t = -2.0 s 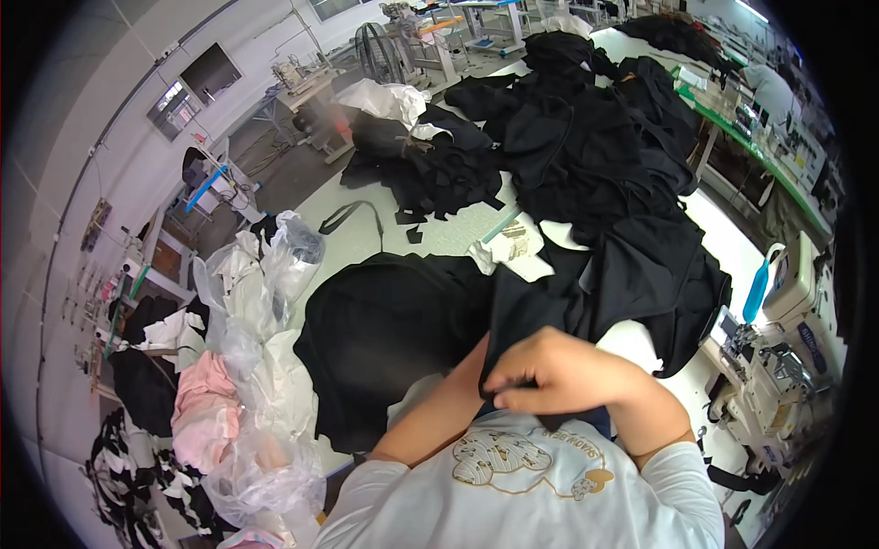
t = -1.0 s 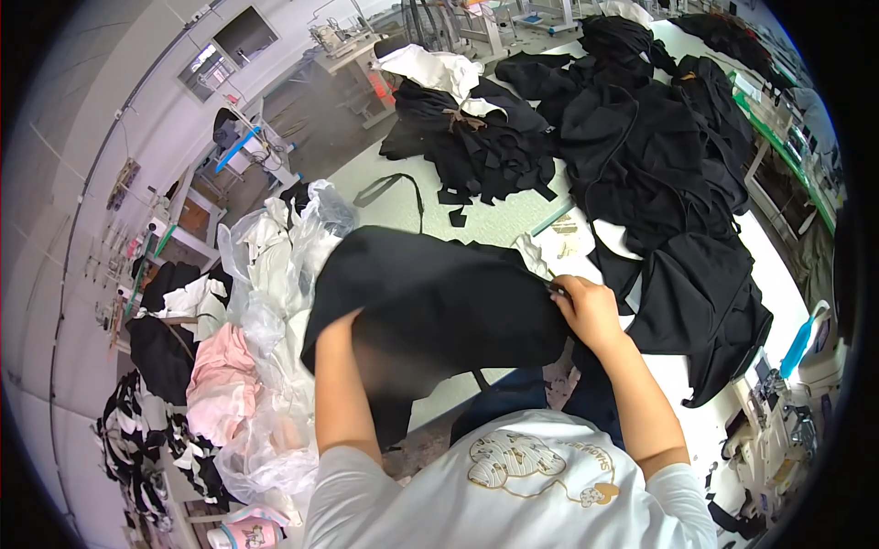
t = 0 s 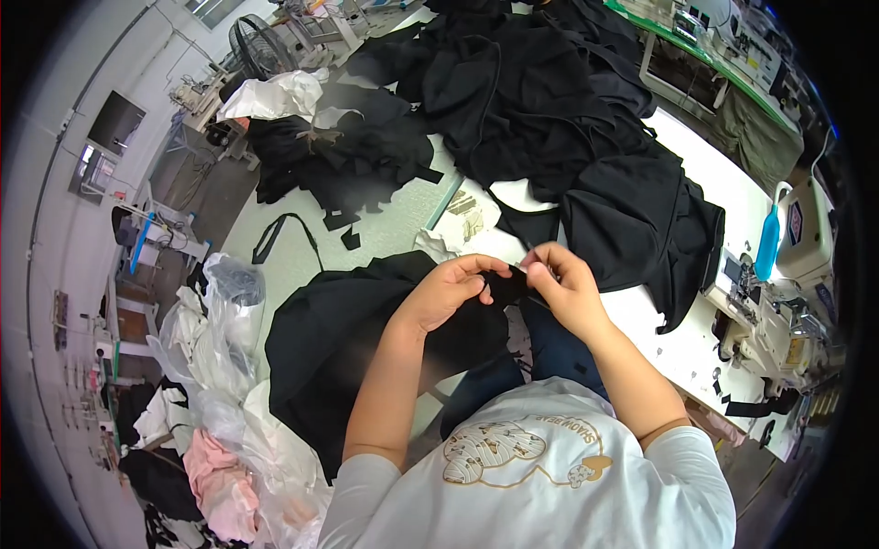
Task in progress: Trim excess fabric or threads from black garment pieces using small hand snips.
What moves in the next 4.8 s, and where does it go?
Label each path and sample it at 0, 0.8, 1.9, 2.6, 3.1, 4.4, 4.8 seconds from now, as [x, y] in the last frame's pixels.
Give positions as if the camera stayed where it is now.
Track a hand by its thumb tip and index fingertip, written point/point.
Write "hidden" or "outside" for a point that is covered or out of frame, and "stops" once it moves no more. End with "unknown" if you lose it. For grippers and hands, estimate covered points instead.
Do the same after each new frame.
small metal thread snips: [529, 270] [541, 292] [607, 279] [580, 290] [592, 285] [504, 281] [534, 272]
black garment piece: [368, 329] [355, 339] [375, 312] [375, 312] [375, 312] hidden hidden
black garment piece: [629, 222] [627, 226] [447, 374] [465, 371] [399, 418] [341, 347] [376, 340]
left hand: [490, 286]/[503, 274] [485, 290]/[494, 274] [244, 344]/[255, 337] [306, 340]/[332, 327] [182, 424]/[191, 412] [272, 351]/[260, 342] [323, 371]/[325, 368]
right hand: [531, 267]/[525, 274] [529, 300]/[544, 282] [589, 312]/[589, 298] [563, 329]/[560, 315] [579, 325]/[576, 309] [511, 288]/[506, 276] [528, 289]/[529, 274]

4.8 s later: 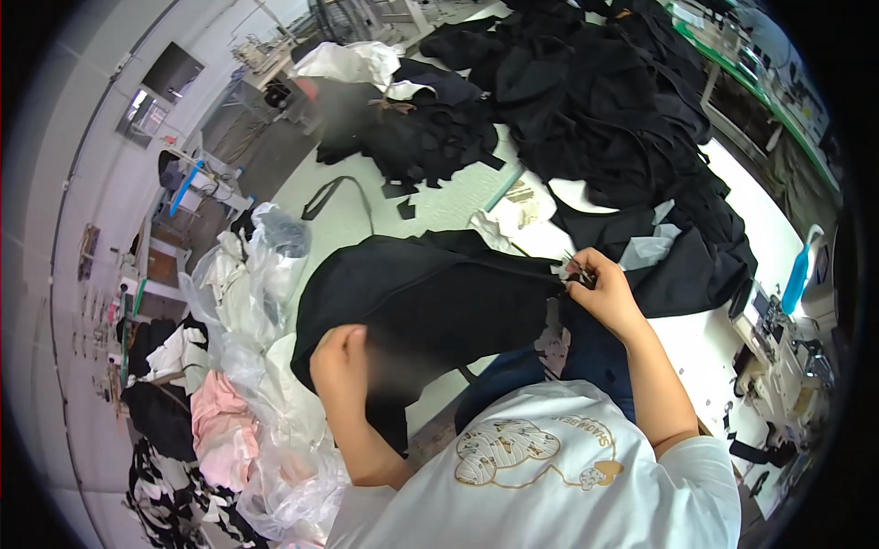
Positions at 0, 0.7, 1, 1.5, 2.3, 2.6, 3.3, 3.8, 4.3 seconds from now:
small metal thread snips: [580, 270] [554, 291] [541, 280] [588, 271] [647, 295] [646, 293] [659, 275] [588, 285] [640, 289]
black garment piece: [419, 309] [410, 303] [403, 300] [407, 309] [391, 329] stops
black garment piece: [687, 272] [687, 272] [687, 272] [704, 276] [617, 315] [569, 366] [491, 385] [570, 359] [518, 350]
left hand: [359, 331]/[362, 329] [539, 283]/[561, 256] [536, 286]/[560, 256] [526, 263]/[522, 255] [526, 263]/[545, 282] [435, 285]/[459, 310] [263, 312]/[285, 326] [513, 314]/[497, 276] [350, 284]/[355, 274]
right hand: [571, 286]/[574, 272] [566, 289]/[553, 303] [547, 280]/[538, 298] [591, 283]/[601, 266] [614, 308]/[619, 306] [609, 312]/[612, 307] [629, 312]/[627, 299] [558, 325]/[554, 309] [613, 329]/[609, 313]

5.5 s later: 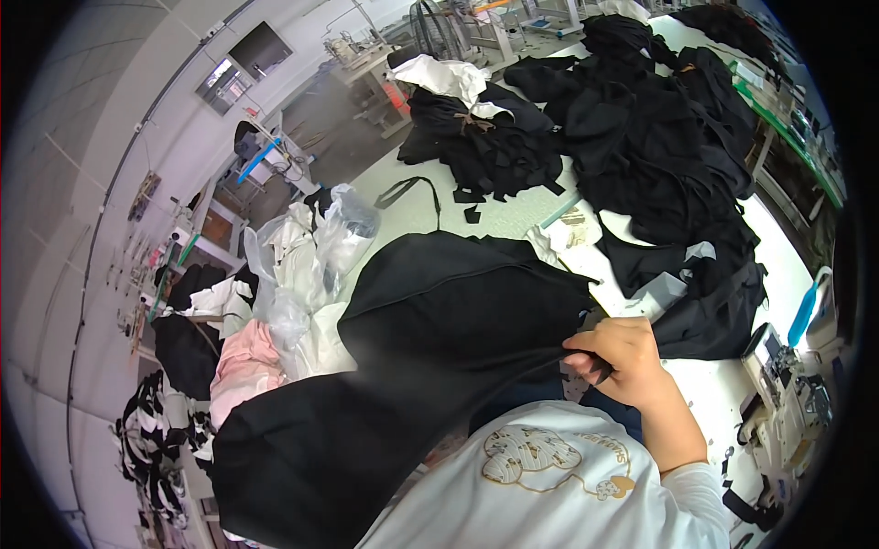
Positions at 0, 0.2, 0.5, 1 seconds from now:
small metal thread snips: [599, 365] [593, 351] [590, 278] [614, 301]
black garment piece: [350, 432] [351, 407] [442, 300] [453, 301]
left hand: [254, 324]/[257, 292] [289, 278]/[288, 264] [356, 267]/[348, 261] [383, 313]/[384, 293]
right hand: [569, 360]/[575, 349] [570, 339]/[577, 330] [572, 279]/[576, 272] [606, 314]/[610, 299]

